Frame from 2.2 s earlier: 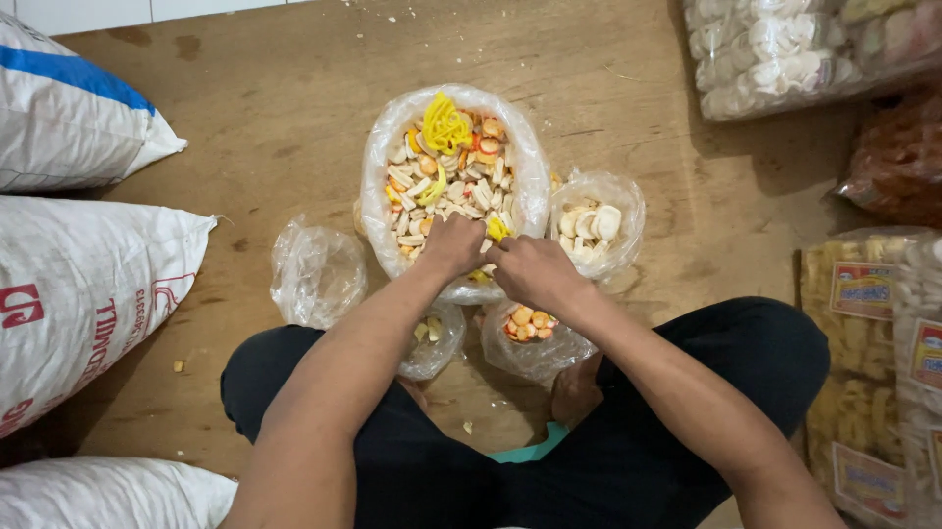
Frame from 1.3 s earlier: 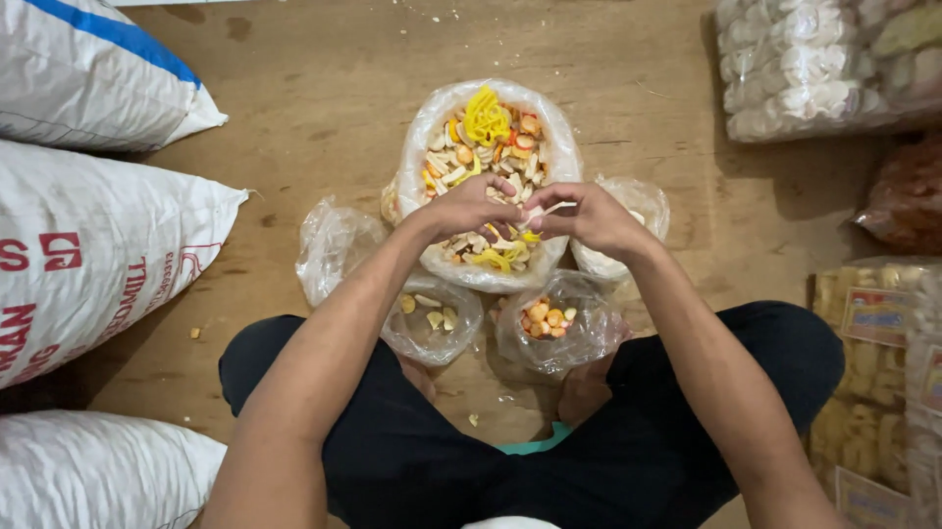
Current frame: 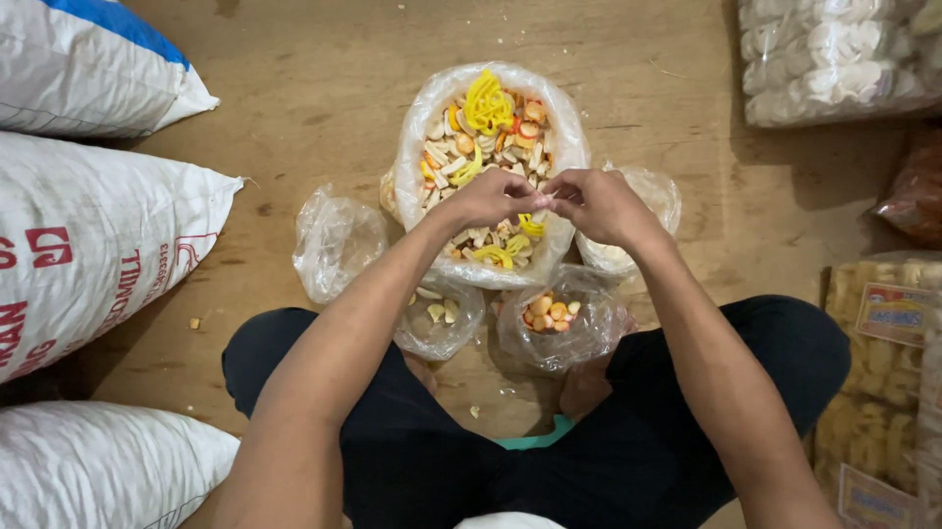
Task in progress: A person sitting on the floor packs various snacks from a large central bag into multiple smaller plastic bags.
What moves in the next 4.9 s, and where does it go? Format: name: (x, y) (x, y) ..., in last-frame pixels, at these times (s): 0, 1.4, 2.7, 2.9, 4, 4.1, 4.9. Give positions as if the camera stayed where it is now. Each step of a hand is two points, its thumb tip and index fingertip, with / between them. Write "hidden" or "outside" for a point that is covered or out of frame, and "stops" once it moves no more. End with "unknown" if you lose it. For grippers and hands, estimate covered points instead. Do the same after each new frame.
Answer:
left hand: (541, 204)/(538, 205) (496, 228)/(495, 220) (466, 237)/(478, 233) (470, 232)/(479, 233) (518, 204)/(541, 158) (525, 204)/(547, 154) (456, 225)/(468, 215)
right hand: (553, 209)/(545, 194) (558, 229)/(554, 208) (597, 236)/(597, 211) (593, 238)/(593, 213) (636, 216)/(631, 194) (617, 208)/(616, 184) (622, 223)/(607, 182)

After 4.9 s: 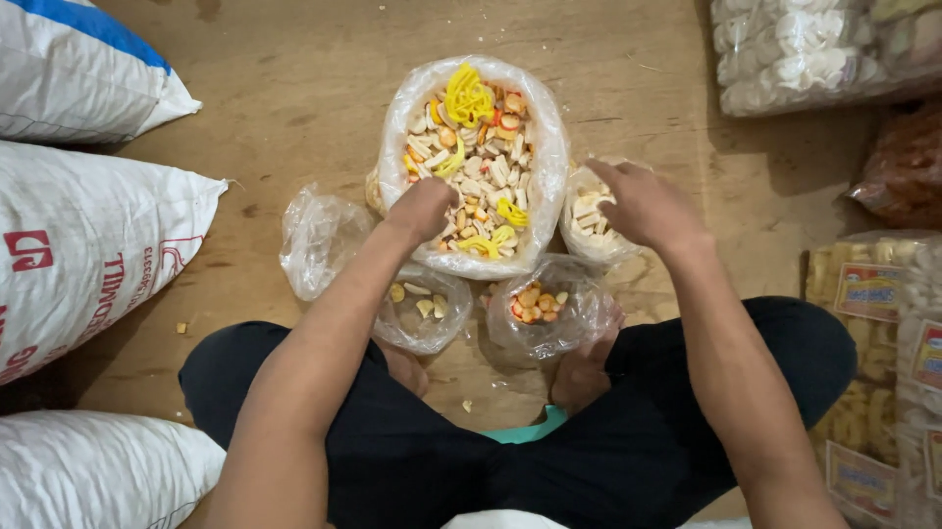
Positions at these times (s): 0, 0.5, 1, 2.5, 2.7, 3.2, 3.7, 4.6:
left hand: (444, 220)/(455, 209) (437, 223)/(442, 222) (495, 223)/(494, 212) (486, 202)/(471, 203) (525, 187)/(520, 186) (473, 207)/(474, 203) (498, 205)/(486, 209) (537, 190)/(536, 190)
right hand: (605, 209)/(589, 170) (509, 251)/(496, 240) (504, 223)/(506, 207) (535, 210)/(534, 199) (519, 212)/(528, 208) (598, 208)/(612, 197) (570, 201)/(574, 189) (542, 197)/(541, 172)

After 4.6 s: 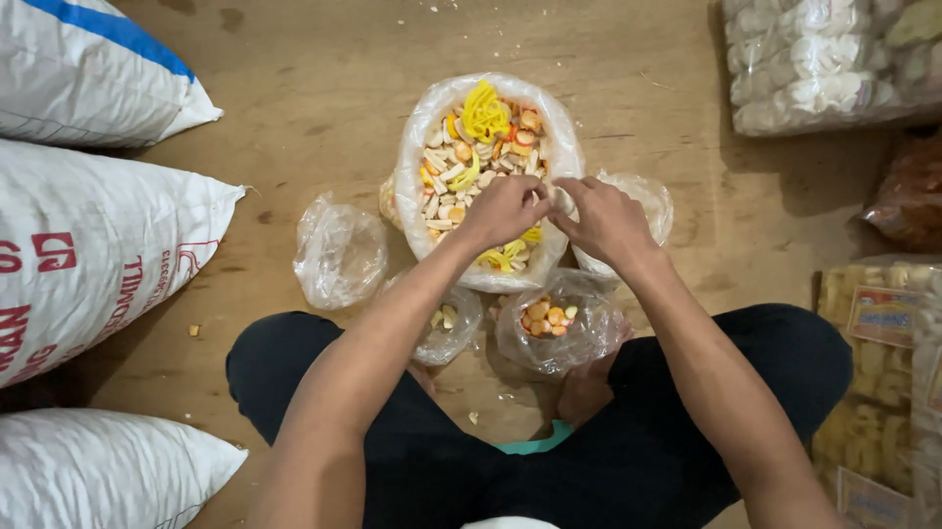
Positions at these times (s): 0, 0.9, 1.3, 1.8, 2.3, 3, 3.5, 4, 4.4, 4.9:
left hand: (552, 206)/(551, 206) (541, 216)/(521, 210) (550, 204)/(536, 199) (480, 205)/(476, 200) (495, 205)/(505, 202) (547, 190)/(548, 175) (544, 197)/(546, 180) (468, 211)/(469, 214) (535, 200)/(530, 190) (498, 234)/(504, 226)
right hand: (556, 214)/(556, 188) (586, 227)/(588, 202) (556, 222)/(563, 193) (604, 221)/(610, 203) (543, 238)/(545, 225) (533, 210)/(549, 194) (573, 207)/(586, 205) (593, 216)/(599, 204) (542, 217)/(549, 195) (604, 228)/(612, 226)

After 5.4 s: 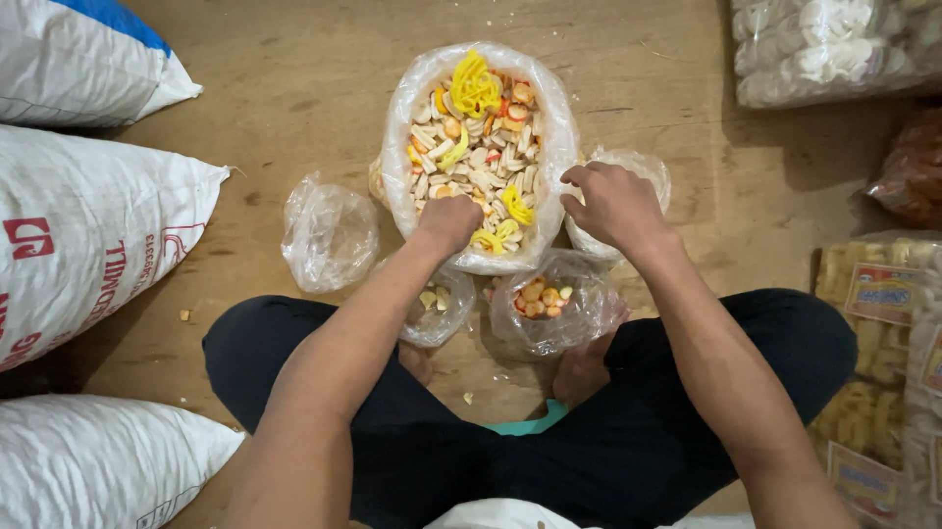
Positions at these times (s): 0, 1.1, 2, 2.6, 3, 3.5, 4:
left hand: (469, 229)/(474, 231) (489, 221)/(480, 214) (492, 226)/(481, 218) (518, 188)/(512, 182) (547, 177)/(542, 168) (472, 194)/(484, 175) (511, 179)/(513, 168)
right hand: (568, 199)/(567, 185) (554, 209)/(554, 194) (607, 201)/(606, 181) (557, 202)/(558, 184) (573, 193)/(583, 185) (585, 206)/(587, 179) (547, 198)/(546, 169)

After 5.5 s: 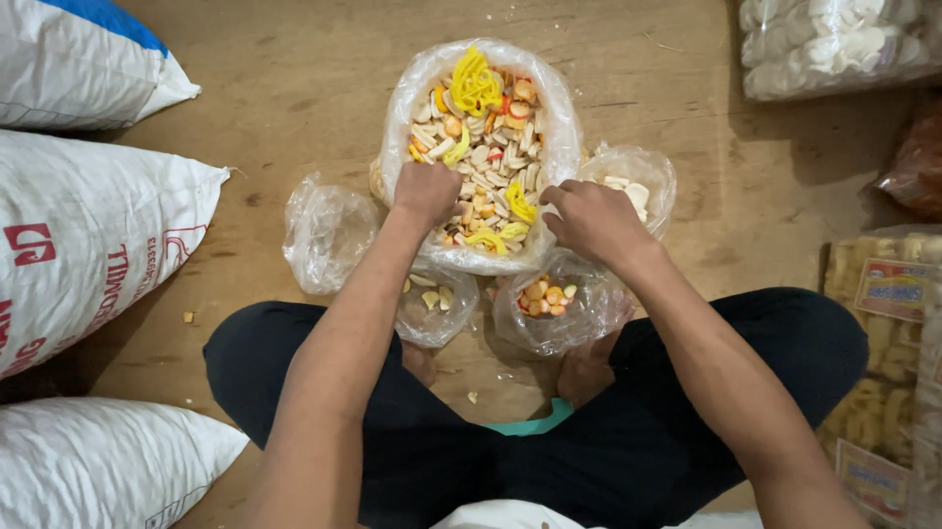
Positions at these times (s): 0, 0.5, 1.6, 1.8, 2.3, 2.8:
left hand: (460, 211)/(447, 196) (459, 199)/(460, 203) (456, 207)/(457, 206) (469, 203)/(471, 191) (519, 188)/(518, 184) (505, 204)/(502, 201)
right hand: (550, 219)/(549, 207) (549, 212)/(551, 204) (601, 201)/(602, 180) (593, 202)/(592, 182) (571, 194)/(566, 168) (547, 241)/(545, 234)

